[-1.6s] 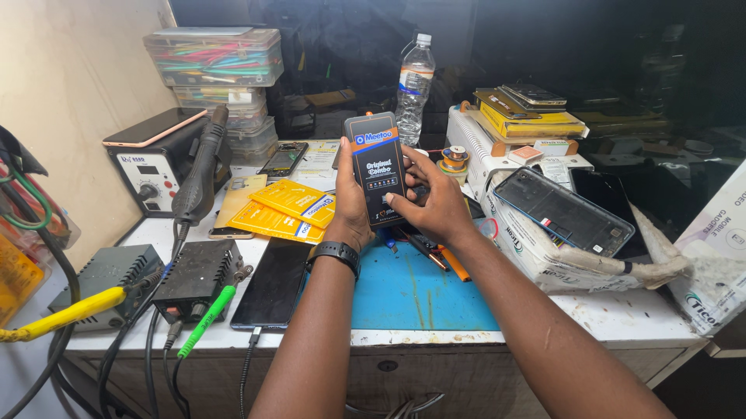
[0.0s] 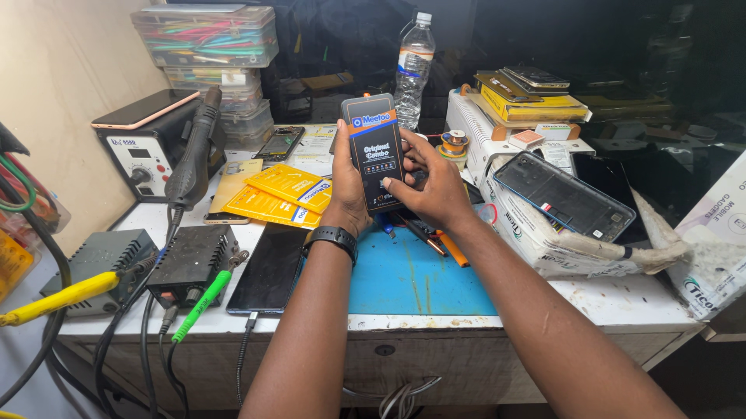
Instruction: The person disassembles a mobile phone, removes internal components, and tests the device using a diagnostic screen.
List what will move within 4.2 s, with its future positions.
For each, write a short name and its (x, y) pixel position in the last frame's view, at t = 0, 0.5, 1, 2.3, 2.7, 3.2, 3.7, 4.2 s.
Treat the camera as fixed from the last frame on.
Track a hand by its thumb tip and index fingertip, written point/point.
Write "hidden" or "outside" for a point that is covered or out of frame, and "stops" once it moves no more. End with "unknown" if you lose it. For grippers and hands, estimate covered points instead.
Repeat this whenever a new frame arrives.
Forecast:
phone with black Meetoo 'Original Combo' screen film: (375, 154) (388, 157) (393, 155) (390, 264) (388, 270) stops
left hand: (336, 120)/(401, 132) (353, 116)/(412, 140) (355, 119)/(413, 138) (246, 131)/(314, 123) (281, 126)/(344, 130) stops
right hand: (388, 185)/(399, 128) (398, 150)/(397, 158) (402, 147)/(399, 160) (377, 256)/(368, 243) (377, 254)/(372, 247) (384, 252)/(374, 238) (378, 236)/(375, 235) (401, 148)/(409, 183)

